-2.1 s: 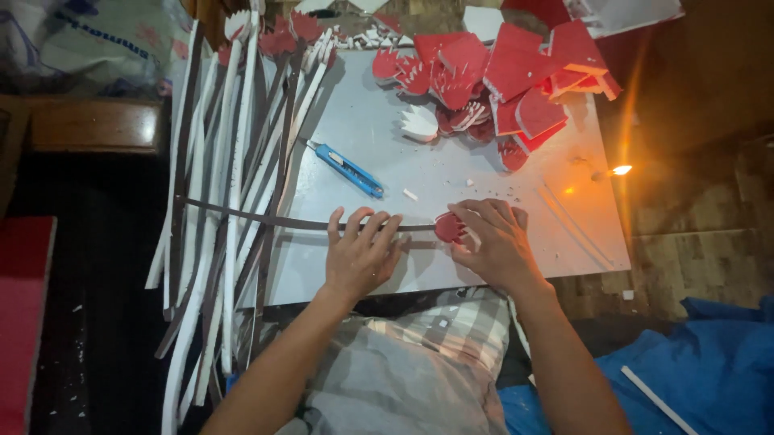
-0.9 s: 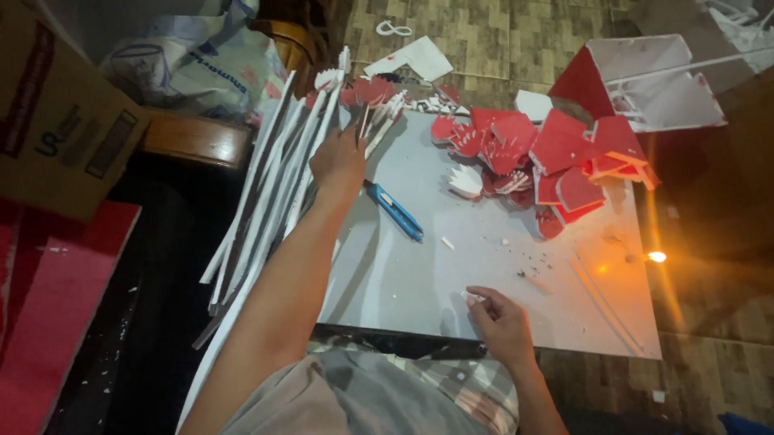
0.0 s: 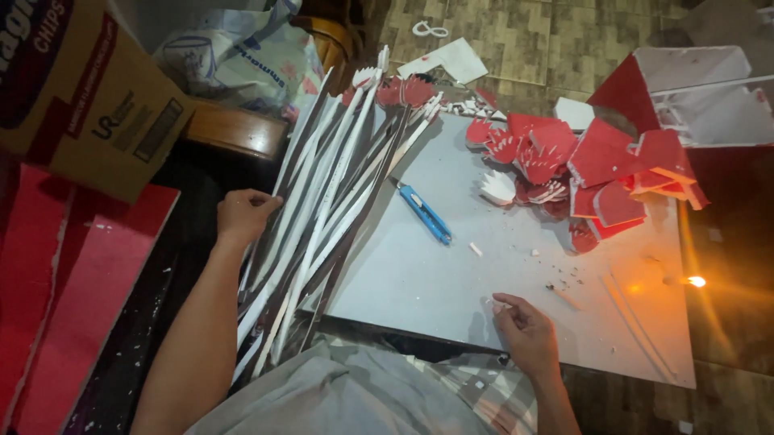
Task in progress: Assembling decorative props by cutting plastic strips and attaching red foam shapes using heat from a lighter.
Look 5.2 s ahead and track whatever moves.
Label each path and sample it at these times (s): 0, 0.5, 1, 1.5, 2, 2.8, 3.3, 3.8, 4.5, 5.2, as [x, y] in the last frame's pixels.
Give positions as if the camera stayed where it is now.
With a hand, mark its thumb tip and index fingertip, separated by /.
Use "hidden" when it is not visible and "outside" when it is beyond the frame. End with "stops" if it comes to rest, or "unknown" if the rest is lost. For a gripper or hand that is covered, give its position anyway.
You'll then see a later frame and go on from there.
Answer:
long dark and white foam strip: [282, 193] [326, 153] [430, 223] [460, 196] [479, 215] [490, 331] [486, 323] [486, 319] [454, 240] [449, 234]
blue utility knife: [423, 213] [423, 213] [477, 222] [532, 263] [537, 293] outside [563, 362] [530, 318] [457, 226] [451, 224]
left hand: [278, 202]/[272, 208] [321, 208]/[318, 207] [426, 277]/[420, 279] [446, 257]/[445, 258] [475, 265]/[474, 267] [462, 237]/[464, 229] [449, 228]/[445, 219] [447, 226]/[439, 198] [441, 219]/[438, 203] [440, 218]/[436, 199]
right hand: [499, 314]/[494, 301] [466, 251]/[467, 240] [488, 242]/[495, 232] [521, 286]/[516, 285] [494, 321]/[511, 321] outside [554, 380]/[546, 385] [538, 338]/[515, 330] [461, 256]/[467, 229] [459, 251]/[462, 228]

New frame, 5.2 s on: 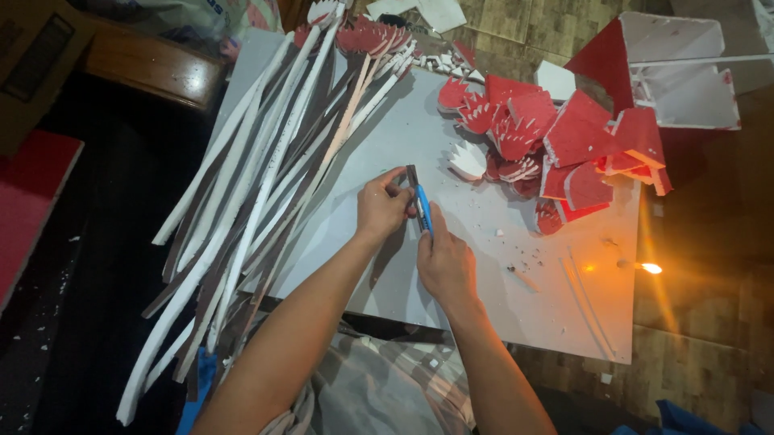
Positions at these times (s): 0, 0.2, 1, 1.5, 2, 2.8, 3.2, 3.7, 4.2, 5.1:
long dark and white foam strip: [420, 217] [421, 219] [452, 314] [422, 225] [418, 221] [418, 224] [418, 222] [419, 223] [418, 219] [449, 317]
blue utility knife: [423, 209] [424, 209] [507, 240] [428, 214] [421, 211] [419, 212] stops
left hand: [408, 194]/[404, 172] [407, 193]/[404, 170] [409, 193]/[403, 170] [406, 194]/[404, 170] [404, 194]/[403, 170] [404, 188]/[402, 171] [404, 189]/[396, 177] [405, 187]/[393, 181] [407, 185]/[402, 183] [401, 176]/[401, 176]
right hand: [427, 234]/[431, 207] [428, 233]/[432, 206] [506, 269]/[514, 236] [430, 238]/[436, 209] [424, 233]/[428, 204] [422, 234]/[426, 205] [423, 234]/[427, 205] [426, 235]/[430, 207] [422, 226]/[426, 200] [424, 231]/[427, 206]

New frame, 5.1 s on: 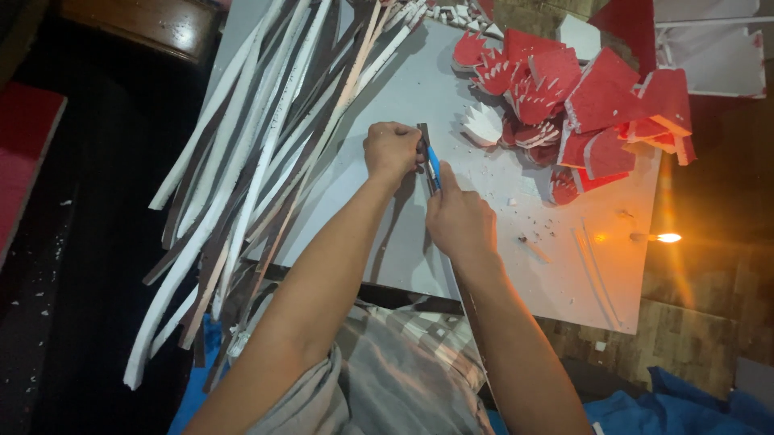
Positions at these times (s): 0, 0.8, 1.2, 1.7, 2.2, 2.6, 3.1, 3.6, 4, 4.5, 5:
long dark and white foam strip: [461, 284] [460, 281] [461, 283] [459, 281] [460, 285] [455, 280] [439, 209] [451, 237] [450, 236] [443, 228] [445, 225]
blue utility knife: [434, 168] [435, 172] [437, 181] [438, 181] [440, 194] [440, 190] [439, 191] [448, 212] [448, 212] [445, 210] [453, 231]
left hand: [416, 136]/[415, 136] [420, 128]/[413, 140] [420, 127]/[412, 141] [424, 132]/[412, 143] [426, 130]/[411, 147] [427, 137]/[410, 148] [430, 146]/[409, 153] [429, 143]/[414, 152] [435, 154]/[416, 156] stops
right hand: [442, 194]/[444, 168] [444, 199]/[445, 173] [443, 210]/[446, 186] [445, 207]/[447, 183] [448, 221]/[452, 196] [443, 217]/[448, 191] [447, 218]/[450, 191] [456, 240]/[459, 213] [457, 238]/[459, 212] [450, 236]/[452, 209] [458, 259]/[460, 233]

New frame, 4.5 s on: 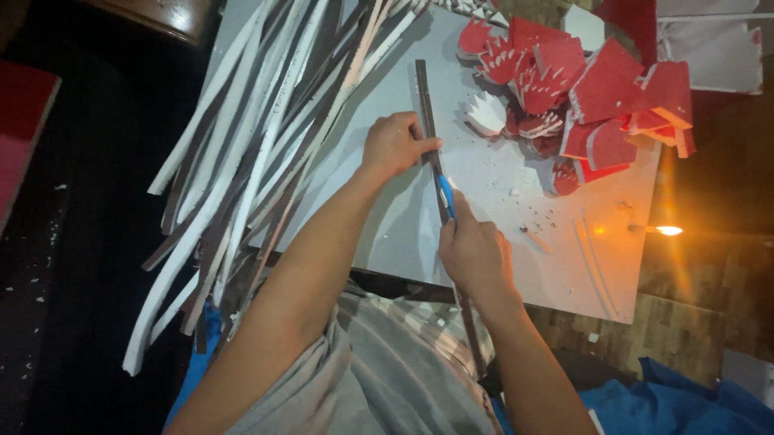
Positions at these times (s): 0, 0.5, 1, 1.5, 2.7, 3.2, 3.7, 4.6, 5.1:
long dark and white foam strip: [444, 215] [446, 212] [440, 201] [438, 183] [433, 167] [449, 157] [462, 184] [452, 108] [449, 103]
blue utility knife: [447, 197] [455, 218] [456, 231] [452, 211] [472, 271] [480, 288] [494, 305] [469, 206] [466, 199]
left hand: [440, 146]/[417, 146] [441, 142]/[416, 145] [438, 151]/[416, 147] [441, 152]/[418, 149] [441, 162]/[416, 154] [460, 181]/[457, 163] [361, 91]/[361, 61] [449, 122]/[435, 126] [458, 131]/[433, 136]
right hand: [453, 224]/[454, 196] [460, 247]/[462, 221] [460, 259]/[461, 231] [460, 238]/[459, 212] [484, 306]/[484, 267] [485, 323]/[490, 282] [500, 341]/[503, 298] [470, 236]/[474, 206] [471, 230]/[474, 203]

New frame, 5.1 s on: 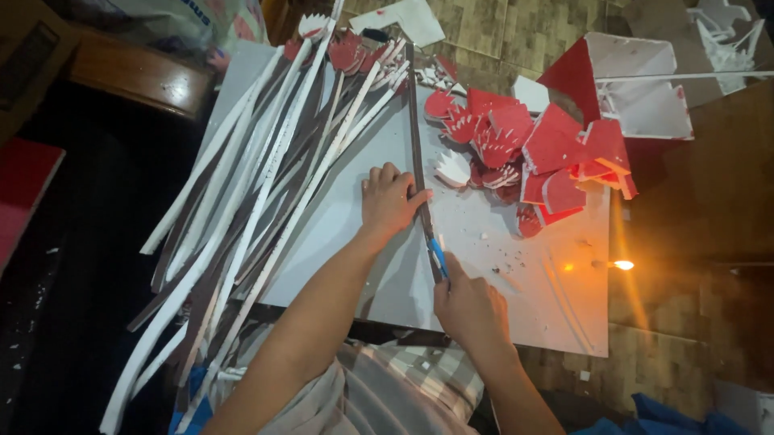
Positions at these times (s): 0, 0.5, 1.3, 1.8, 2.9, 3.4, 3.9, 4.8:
long dark and white foam strip: [418, 172] [417, 175] [418, 180] [418, 192] [430, 241] [426, 235] [371, 201] [279, 262]
blue utility knife: [439, 256] [446, 290] [505, 384] [471, 267] [483, 279] [483, 279] [483, 279] [526, 286]
thin white foam offcut strip: hidden hidden hidden [432, 233] [594, 349] outside stops
left hand: [429, 194]/[407, 199] [426, 193]/[405, 201] [428, 197]/[406, 201] [417, 202]/[406, 208] [428, 227]/[419, 229] [432, 212]/[418, 211] [386, 184]/[382, 186] [324, 267]/[330, 255]
right hand: [445, 286]/[447, 260] [453, 320]/[458, 288] [511, 422]/[516, 375] [469, 291]/[482, 267] [589, 398]/[579, 380] unknown

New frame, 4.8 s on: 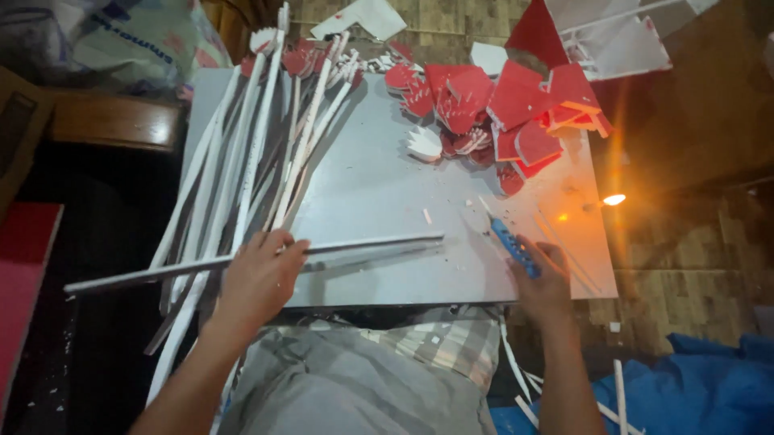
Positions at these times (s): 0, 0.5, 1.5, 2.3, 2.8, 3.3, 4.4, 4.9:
long dark and white foam strip: [254, 260] [264, 269] [249, 268] [252, 262] [252, 262] [250, 262] [235, 268] [234, 267]
blue utility knife: [510, 243] [445, 195] [435, 192] stops
red foam flower cutout: [510, 180] [510, 180] [502, 190] [450, 237] [441, 236] [442, 235] [505, 177] [505, 177]
short glue stick with burnt tip: [498, 242] [498, 242] [498, 242] [498, 242] [498, 242] [498, 242] [510, 253] [616, 220]
left hand: [303, 259]/[307, 247] [303, 262]/[304, 253] [400, 242]/[404, 230] [411, 245]/[410, 235] [411, 245]/[411, 236] [413, 246]/[414, 237] [409, 242]/[408, 233] [406, 243]/[409, 229]
right hand: [509, 263]/[519, 238] [446, 213]/[447, 189] [489, 207]/[506, 196] [448, 247]/[457, 240] [443, 247]/[450, 240] [442, 250]/[451, 241] [507, 256]/[512, 257] [623, 233]/[622, 235]

